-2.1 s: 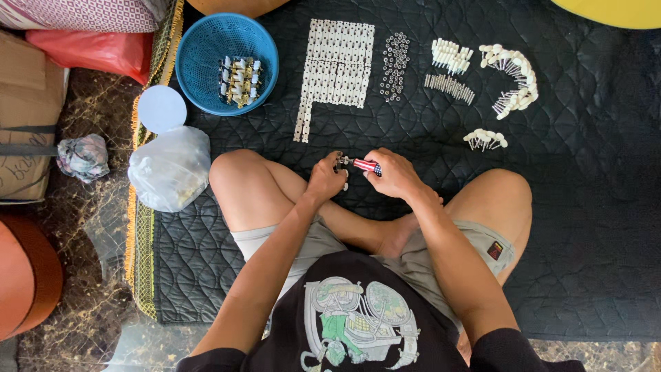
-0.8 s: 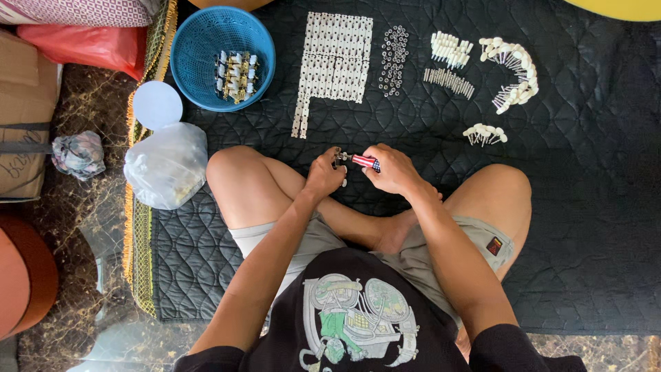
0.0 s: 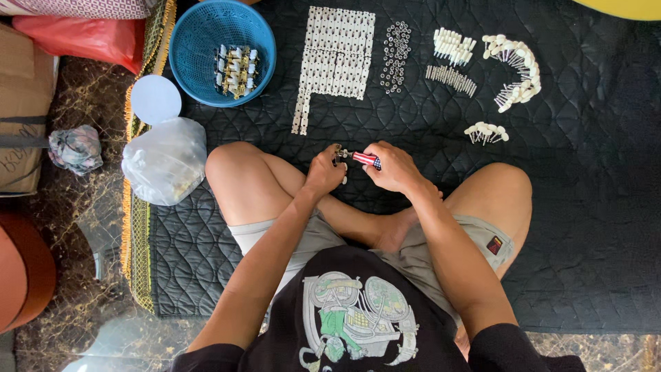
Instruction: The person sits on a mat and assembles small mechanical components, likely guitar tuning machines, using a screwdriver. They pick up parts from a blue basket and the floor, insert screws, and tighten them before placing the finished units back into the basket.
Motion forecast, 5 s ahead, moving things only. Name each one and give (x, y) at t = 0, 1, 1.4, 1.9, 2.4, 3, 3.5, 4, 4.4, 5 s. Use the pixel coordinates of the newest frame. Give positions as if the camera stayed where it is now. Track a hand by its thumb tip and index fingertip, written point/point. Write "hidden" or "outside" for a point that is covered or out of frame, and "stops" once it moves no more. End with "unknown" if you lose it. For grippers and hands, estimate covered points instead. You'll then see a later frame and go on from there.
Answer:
left hand: (346, 162)/(337, 144) (346, 162)/(337, 143) (346, 162)/(339, 143) (338, 161)/(341, 146) (340, 150)/(343, 146) (342, 152)/(345, 146) (341, 150)/(343, 144) (340, 149)/(343, 144) stops
right hand: (367, 168)/(365, 155) (366, 169)/(365, 155) (366, 169)/(365, 155) (364, 166)/(363, 154) (365, 160)/(359, 153) (365, 159)/(363, 149) (365, 159)/(362, 149) (368, 154)/(366, 141) (365, 158)/(364, 149) (371, 151)/(368, 143)

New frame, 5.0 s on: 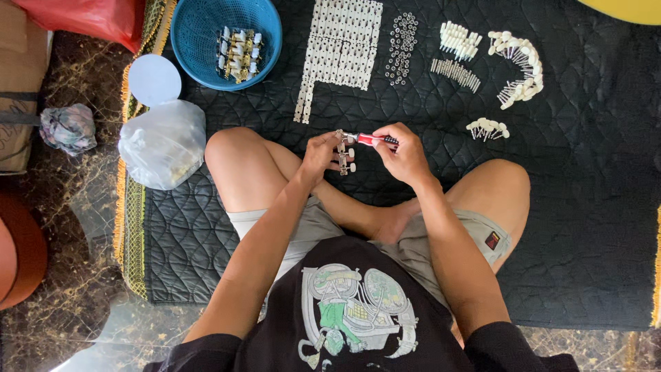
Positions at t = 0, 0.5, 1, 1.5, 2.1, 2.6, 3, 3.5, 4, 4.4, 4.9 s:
flag-patterned screwdriver: (372, 141) (374, 154) (375, 159) stops
metal string post: hidden hidden hidden hidden hidden hidden (370, 120) (377, 113) (420, 108) stops
left hand: (342, 136)/(342, 132) (339, 134)/(348, 132) (345, 139)/(353, 138) (349, 140)/(355, 139) (350, 147)/(357, 133) (355, 146)/(362, 136) (351, 144)/(358, 133) (352, 145)/(359, 134) (354, 153)/(356, 135) (352, 153)/(354, 134) (352, 156)/(352, 140)
right hand: (376, 143)/(374, 134) (376, 161)/(379, 151) (353, 144)/(347, 135) (362, 130)/(360, 128) (390, 108)/(389, 102) (353, 136)/(351, 137) (371, 118)/(369, 114) (375, 117)/(379, 106) (414, 109)/(421, 108) (412, 110)/(425, 108) (363, 142)/(360, 135)

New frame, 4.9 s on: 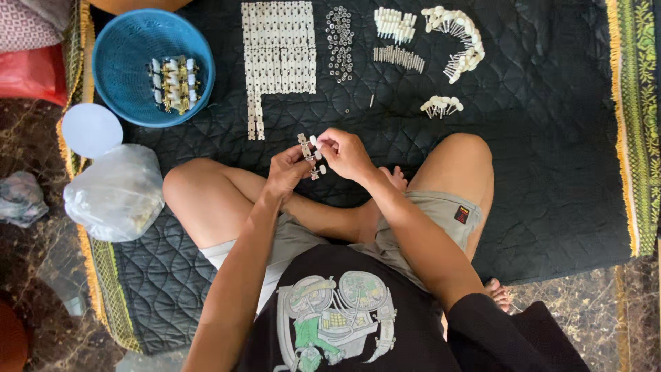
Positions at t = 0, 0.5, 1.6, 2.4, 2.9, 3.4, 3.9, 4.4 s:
flag-patterned screwdriver: (343, 162) (343, 162) (343, 162) (335, 159) (339, 143) (322, 157) (321, 160) (320, 165)
guitar tuning machine assembly: (309, 157) (312, 159) (306, 151) (306, 151) (294, 146) stops
white-knobbed tuning key: (313, 141) (317, 144) (404, 120) stops
left hand: (316, 162)/(312, 146) (320, 167)/(320, 149) (314, 158)/(313, 146) (308, 160)/(309, 142) (299, 153)/(298, 139) (301, 154)/(297, 139) stops
right hand: (321, 147)/(317, 141) (318, 145)/(314, 139) (407, 117)/(399, 115) (335, 159)/(336, 150) (340, 154)/(337, 139) (320, 166)/(317, 154) (317, 171)/(310, 155) (321, 161)/(317, 165)

